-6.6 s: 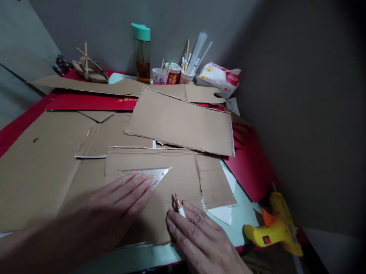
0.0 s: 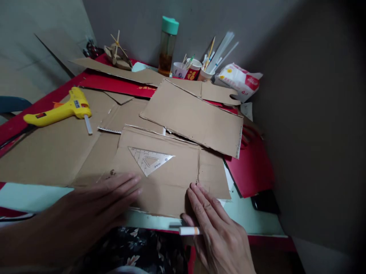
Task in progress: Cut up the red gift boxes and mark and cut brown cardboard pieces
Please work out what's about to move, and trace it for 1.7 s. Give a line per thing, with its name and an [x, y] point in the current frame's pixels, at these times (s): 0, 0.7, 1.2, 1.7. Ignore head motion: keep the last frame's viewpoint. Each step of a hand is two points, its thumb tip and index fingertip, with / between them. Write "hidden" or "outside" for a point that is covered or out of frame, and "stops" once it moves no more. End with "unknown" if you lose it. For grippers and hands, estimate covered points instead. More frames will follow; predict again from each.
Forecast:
white pencil: [186, 230] [193, 238] [179, 179] [169, 131]
left hand: [117, 210]/[141, 195] [150, 192]/[162, 174] [141, 184]/[161, 171] [142, 188]/[158, 173]

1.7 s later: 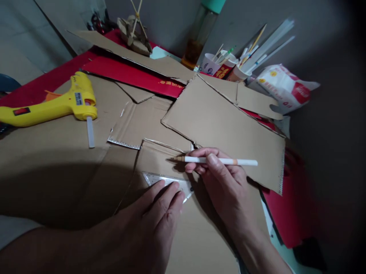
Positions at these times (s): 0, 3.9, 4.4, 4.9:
clear plastic set square: [170, 186] hidden hidden [191, 199]
white pencil: [214, 161] [263, 195] outside [242, 236]
right hand: [210, 154]/[196, 156] [229, 189]/[226, 192] [243, 248]/[231, 230] [242, 268]/[222, 242]

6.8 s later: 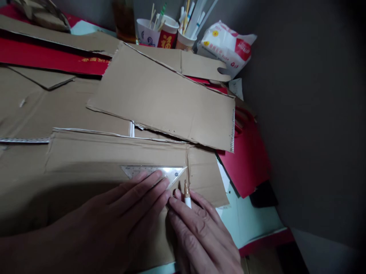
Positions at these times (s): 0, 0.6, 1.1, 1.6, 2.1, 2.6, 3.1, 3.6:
clear plastic set square: hidden [154, 176] [143, 172] [142, 172] [143, 172] [147, 172] [151, 176] [154, 175]
white pencil: [188, 201] [249, 212] [165, 143] [161, 147] [161, 151] [197, 162] [226, 168] [231, 172]
right hand: [182, 227]/[166, 216] [212, 187]/[196, 170] [148, 144]/[145, 151] [140, 149]/[140, 157] [138, 154]/[136, 158] [168, 164]/[167, 167] [200, 165]/[198, 169] [208, 167]/[204, 169]

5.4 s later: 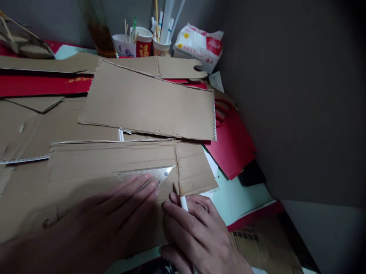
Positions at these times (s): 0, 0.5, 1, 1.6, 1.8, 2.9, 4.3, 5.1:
brown cardboard piece with pencil lines: [114, 190] [117, 192] [119, 196] [91, 208] stops
clear plastic set square: hidden hidden [140, 220] [88, 239] [80, 248] [26, 270] stops
white pencil: [186, 213] [194, 240] [192, 241] [190, 245] [190, 239] [131, 251] [117, 247] [112, 257]
right hand: [166, 238]/[164, 220] [168, 239]/[165, 223] [167, 238]/[164, 224] [169, 233]/[163, 226] [170, 232]/[162, 225] [112, 249]/[103, 225] [89, 254]/[82, 228] [85, 270]/[72, 246]

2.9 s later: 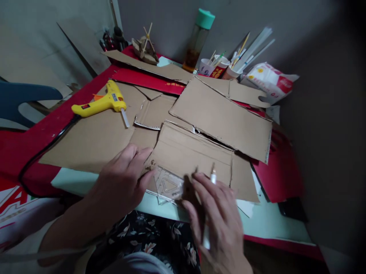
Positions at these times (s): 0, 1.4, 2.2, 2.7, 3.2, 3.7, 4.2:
clear plastic set square: [166, 185] [166, 185] [166, 185] [166, 185] [160, 191] [162, 187] [160, 180]
white pencil: [210, 205] [196, 200] [194, 204] [196, 206] [191, 216] [194, 217] [191, 197]
left hand: [151, 166]/[153, 150] [150, 154]/[147, 162] unknown
right hand: [190, 201]/[192, 182] [177, 196]/[175, 179] [173, 204]/[172, 186] [172, 207]/[172, 187] [170, 206]/[169, 189] [183, 206]/[172, 188] [167, 194]/[169, 173]

